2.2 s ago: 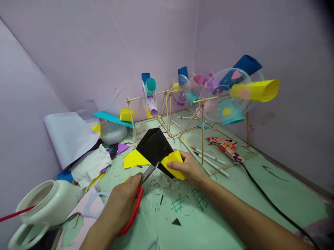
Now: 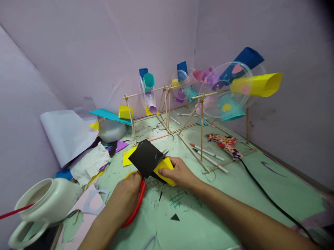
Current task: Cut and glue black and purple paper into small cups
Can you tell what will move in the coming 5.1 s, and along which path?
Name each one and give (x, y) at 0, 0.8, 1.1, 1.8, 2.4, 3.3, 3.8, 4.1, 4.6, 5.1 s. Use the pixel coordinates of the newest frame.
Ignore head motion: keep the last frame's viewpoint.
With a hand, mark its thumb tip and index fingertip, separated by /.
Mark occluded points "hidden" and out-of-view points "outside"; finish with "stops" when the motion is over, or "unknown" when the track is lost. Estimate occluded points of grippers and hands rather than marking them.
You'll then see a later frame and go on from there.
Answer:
scissors with red and yellow handles: (142, 182) (116, 174) stops
yellow paper tube: (165, 171) (166, 179) (164, 172) (155, 136) (162, 133) stops
black paper tube with angled edge: (146, 157) (175, 140) (175, 140) (175, 140) (165, 144) (152, 182) (154, 173) (156, 173) (156, 173) (153, 173)
black paper tube: (158, 177) (151, 181) (150, 170) (136, 173) (136, 173) (144, 174) (140, 174) (139, 174) (139, 174) hidden
left hand: (140, 182)/(146, 177) (118, 172)/(114, 165) (146, 175)/(144, 163) (144, 180)/(140, 169) (145, 181)/(139, 172) (153, 187)/(151, 168) stops
right hand: (160, 172)/(159, 169) (158, 179)/(156, 171) (158, 172)/(151, 164) (146, 133)/(146, 133) (178, 142)/(173, 140) (165, 200)/(149, 162) (156, 194)/(151, 169) (156, 191)/(151, 170) (156, 191)/(152, 170) (155, 184)/(150, 164)

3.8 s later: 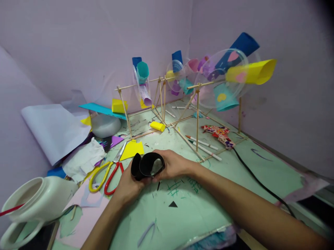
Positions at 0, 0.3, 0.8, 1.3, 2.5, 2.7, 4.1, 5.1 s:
black paper tube with angled edge: (152, 165) (153, 164) (153, 164) (150, 164) (143, 163) (147, 162) (151, 160) (152, 157)
black paper tube: (137, 167) (136, 167) (136, 168) hidden (134, 149) stops
right hand: (154, 185)/(148, 162) (154, 182)/(148, 162) (154, 182)/(149, 163) (153, 175)/(147, 157) (152, 152)/(155, 157) (151, 166)/(150, 166) (149, 166)/(159, 177) (150, 172)/(154, 180)

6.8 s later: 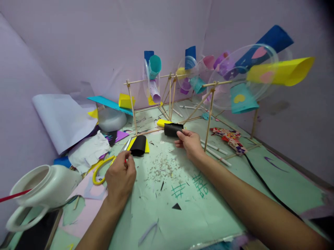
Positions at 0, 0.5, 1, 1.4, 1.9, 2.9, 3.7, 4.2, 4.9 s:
black paper tube with angled edge: (173, 130) (174, 132) (172, 138) stops
black paper tube: (138, 145) (138, 146) (147, 165) (154, 158) (144, 164) (151, 163) (156, 178) (156, 178) (156, 174)
left hand: (130, 157)/(130, 152) (131, 152)/(130, 144) (138, 167)/(145, 164) (151, 175)/(147, 146) (152, 175)/(153, 161) (160, 178)/(156, 158) (153, 173)/(157, 169) (154, 174)/(157, 177) (154, 176)/(159, 178)
right hand: (177, 133)/(177, 131) (176, 136)/(184, 123) (157, 165)/(150, 152) (162, 155)/(154, 160) (161, 152)/(157, 146) (157, 173)/(152, 152) (156, 172)/(157, 169) (159, 174)/(155, 170) (161, 174)/(158, 174)

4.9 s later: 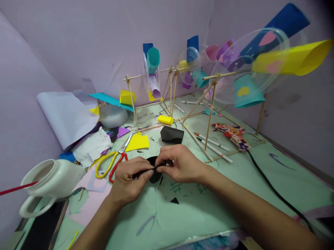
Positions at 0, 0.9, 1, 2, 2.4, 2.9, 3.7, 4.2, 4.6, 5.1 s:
black paper tube: (153, 169) (147, 160) (151, 157) (149, 149) (148, 152) (145, 162) (149, 159) (146, 173) (150, 166) (149, 147)
left hand: (152, 171)/(156, 173) (155, 170)/(153, 155) (147, 159)/(152, 149) (147, 158)/(147, 156) (145, 159)/(139, 148) (155, 168)/(149, 156) (153, 164)/(150, 151) (151, 193)/(154, 152) (150, 175)/(152, 151) (151, 160)/(146, 150)
right hand: (159, 169)/(156, 169) (159, 163)/(158, 164) (159, 157)/(162, 156) (157, 150)/(162, 150) (156, 157)/(156, 158) (158, 164)/(153, 167) (159, 158)/(155, 161) (159, 170)/(155, 179) (159, 160)/(156, 164) (161, 146)/(159, 146)

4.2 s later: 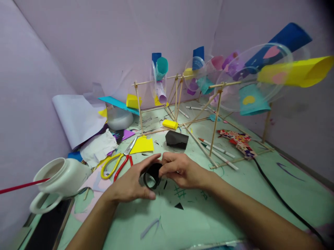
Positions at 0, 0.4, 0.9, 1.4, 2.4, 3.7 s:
black paper tube: (152, 176) (156, 168) (156, 150) (153, 151) (158, 157) (157, 165)
left hand: (157, 196)/(160, 155) (156, 178)/(158, 154) (158, 163)/(153, 153) (155, 160)/(157, 165) (141, 162)/(143, 157) (159, 166)/(158, 173)
right hand: (165, 173)/(161, 182) (165, 163)/(162, 167) (167, 150)/(165, 150) (165, 152)/(165, 152) (166, 158)/(161, 161) (162, 163)/(160, 164)

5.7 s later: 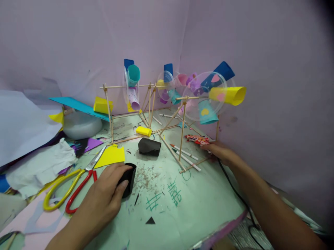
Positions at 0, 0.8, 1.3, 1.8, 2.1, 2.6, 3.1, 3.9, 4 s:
floral hot glue gun: (200, 141) (201, 140) (212, 158) (167, 177) (164, 177) (161, 168) (161, 173) stops
left hand: (127, 180)/(132, 168) (128, 180)/(133, 169) (128, 183)/(133, 173) (130, 179)/(129, 158) (129, 176)/(129, 161) (130, 176)/(129, 167) (130, 176)/(131, 170) stops
right hand: (200, 145)/(203, 149) (198, 151)/(199, 143) (209, 173)/(209, 165) (171, 191)/(164, 175) (167, 192)/(161, 177) (166, 183)/(160, 169) (166, 186)/(158, 176) (166, 186)/(156, 169) (166, 185)/(156, 169)

